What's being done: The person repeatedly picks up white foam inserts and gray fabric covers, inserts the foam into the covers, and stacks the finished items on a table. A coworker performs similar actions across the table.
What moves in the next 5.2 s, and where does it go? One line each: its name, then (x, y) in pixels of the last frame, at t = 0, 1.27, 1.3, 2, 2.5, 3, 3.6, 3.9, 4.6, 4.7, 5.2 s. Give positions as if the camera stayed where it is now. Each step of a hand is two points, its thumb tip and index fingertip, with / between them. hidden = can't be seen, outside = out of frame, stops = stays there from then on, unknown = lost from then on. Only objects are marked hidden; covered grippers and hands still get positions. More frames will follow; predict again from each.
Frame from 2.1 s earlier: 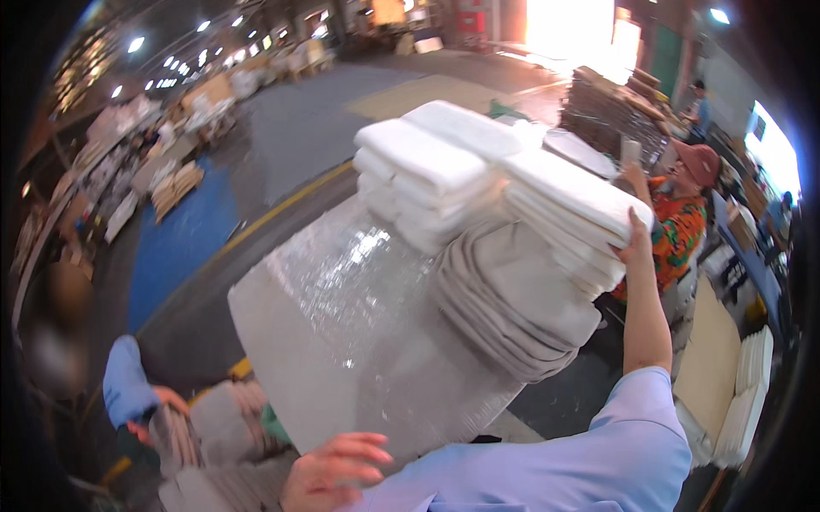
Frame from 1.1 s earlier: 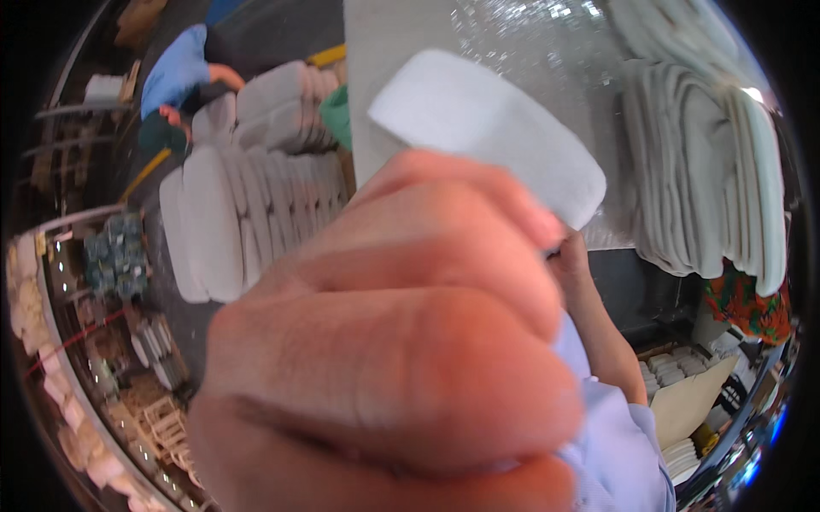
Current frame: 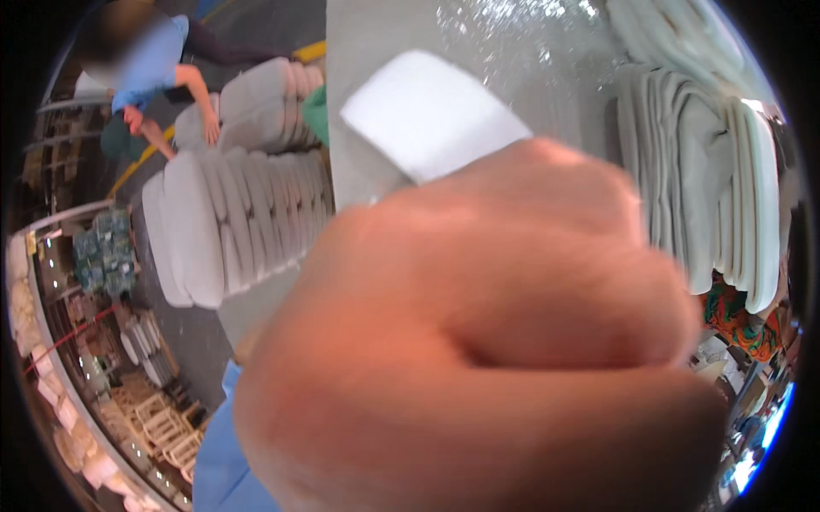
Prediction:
white foam insert: (448, 128) (459, 178) (458, 180) (458, 191) (450, 187) (460, 189) (451, 188) (456, 190) (469, 188) (460, 184) (483, 209)
left hand: outside/(496, 469) (337, 118)/(344, 128) (332, 127)/(340, 137) (322, 183)/(339, 184) (335, 167)/(353, 173) (330, 210)/(321, 193) (344, 198)/(343, 180) (352, 140)/(348, 127) (316, 129)/(326, 134) (321, 131)/(329, 141) (443, 218)/(444, 175)
right hand: (522, 244)/(526, 228) (575, 198)/(563, 196) (576, 196)/(564, 193) (574, 243)/(574, 236) (555, 232)/(571, 229) (557, 233)/(568, 229) (556, 232)/(562, 229) (600, 219)/(587, 219) (607, 220)/(576, 202) (602, 219)/(571, 205) (607, 230)/(586, 216)

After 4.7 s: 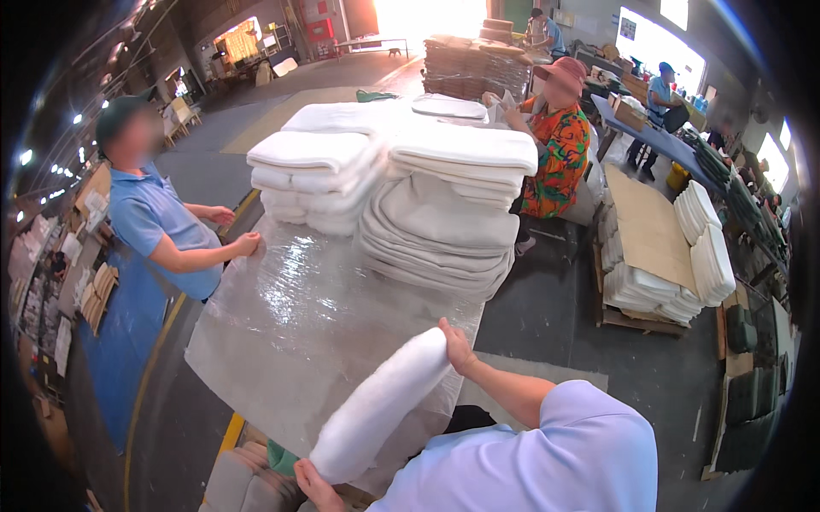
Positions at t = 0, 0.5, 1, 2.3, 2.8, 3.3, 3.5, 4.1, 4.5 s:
white foam insert: (382, 403) (401, 399) (396, 421) (395, 429) (389, 426) (392, 413) (394, 405) (396, 408) (397, 415)
left hand: (300, 457)/(310, 458) (393, 423)/(368, 409) (403, 432)/(377, 426) (377, 477)/(352, 460) (370, 475)/(340, 455) (401, 433)/(373, 412) (393, 429)/(372, 417) (397, 431)/(376, 420) (400, 438)/(382, 422)
right hand: (442, 317)/(429, 335) (444, 319)/(436, 329) (411, 434)/(389, 407) (412, 460)/(366, 443) (442, 403)/(411, 372) (431, 392)/(404, 356) (419, 293)/(410, 261) (428, 242)/(429, 227) (427, 237)/(427, 229)

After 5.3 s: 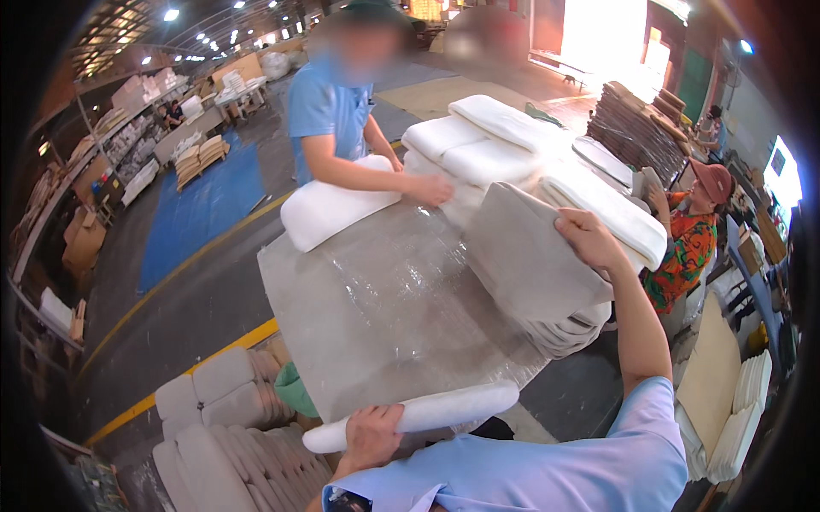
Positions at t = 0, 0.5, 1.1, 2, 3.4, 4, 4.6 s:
gray fabric cover: (532, 256) (449, 324) (420, 334) (423, 365) (393, 353) (382, 361) (393, 357)
left hand: (403, 431)/(400, 415) (408, 367)/(417, 366) (375, 341)/(381, 334) (371, 352)/(369, 342) (333, 355)/(334, 317) (341, 339)/(331, 308) (359, 352)/(346, 334)
right hand: (556, 223)/(551, 226) (478, 289)/(468, 287) (469, 338)/(458, 315) (456, 378)/(433, 378) (470, 358)/(458, 349) (417, 368)/(413, 347) (415, 325)/(419, 329)

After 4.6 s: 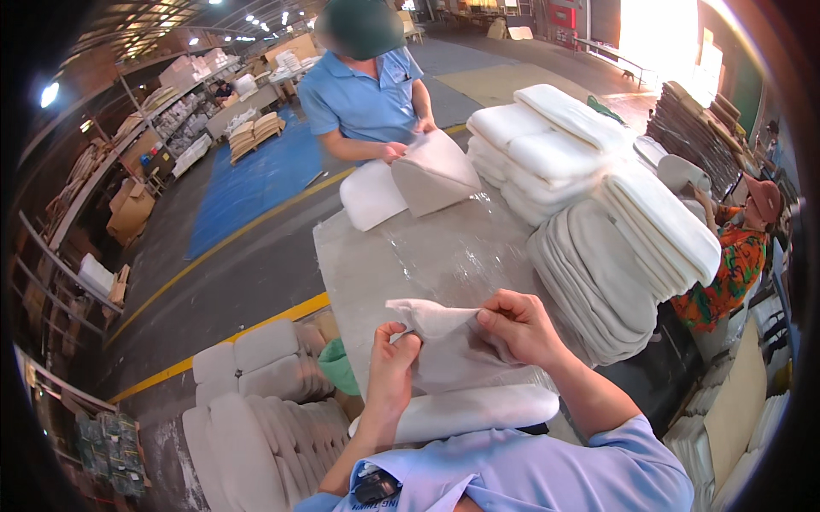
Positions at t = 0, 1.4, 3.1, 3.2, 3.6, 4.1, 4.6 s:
gray fabric cover: (455, 346) (452, 325) (389, 351) (383, 352) (442, 364) (418, 362) (397, 365)
left hand: (419, 336)/(406, 317) (457, 352)/(459, 337) (384, 389)/(377, 365) (383, 388)/(377, 364) (422, 353)/(428, 329) (401, 350)/(408, 327) (390, 346)/(398, 324)
right hand: (480, 315)/(482, 320) (443, 338)/(435, 321) (448, 335)/(454, 331) (449, 331)/(455, 331) (427, 279)/(435, 292) (450, 282)/(447, 296) (434, 385)/(443, 367)

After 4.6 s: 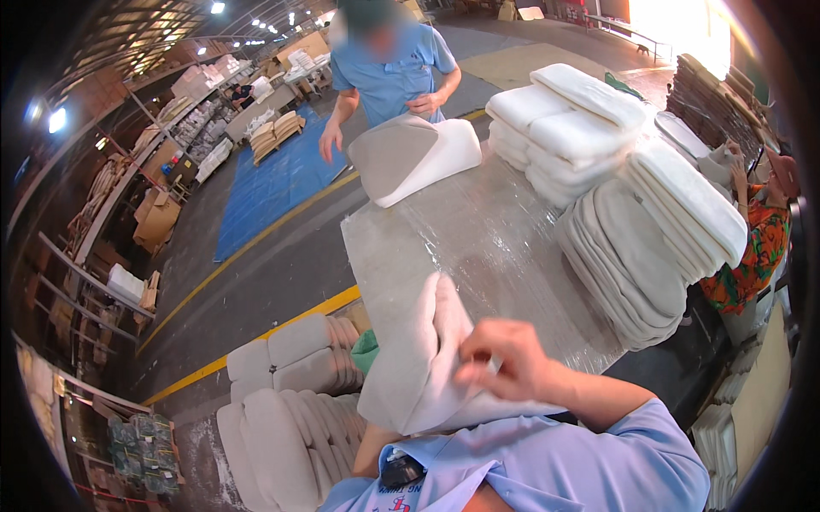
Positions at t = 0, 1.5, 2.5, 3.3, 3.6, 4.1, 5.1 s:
gray fabric cover: (420, 358) (394, 369) (455, 355) (467, 342) (476, 325) (486, 314) (508, 312)
right hand: (457, 377)/(466, 358) (469, 282)/(464, 260) (512, 283)/(512, 283) (517, 285)/(506, 279) (532, 272)/(528, 273) (544, 267)/(540, 272) (555, 269)/(551, 274)

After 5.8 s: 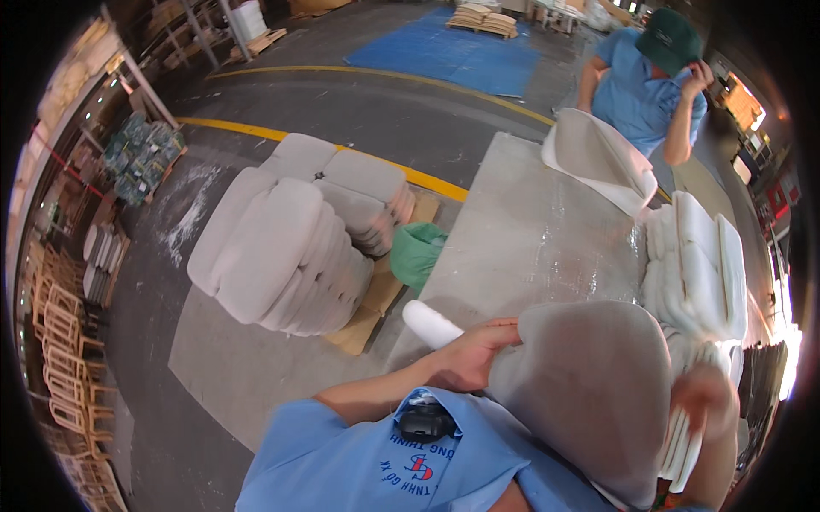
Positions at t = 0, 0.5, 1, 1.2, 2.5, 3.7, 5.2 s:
white foam insert: (442, 330) (442, 330) (442, 330) (442, 330) hidden (449, 373) (512, 432)
gray fabric cover: (589, 390) (553, 367) (556, 383) (555, 384) (467, 344) (472, 346) (467, 392)
left hand: (521, 334)/(544, 327) (491, 310)/(505, 319) (475, 311)/(490, 313) (483, 343)/(508, 340) (419, 312)/(421, 305) (416, 319)/(429, 307) (481, 420)/(511, 435)
right hand: (668, 388)/(669, 383) (493, 322)/(487, 321) (512, 337)/(500, 338) (506, 328)/(497, 332) (430, 292)/(426, 286) (551, 414)/(554, 409) (491, 424)/(497, 389)

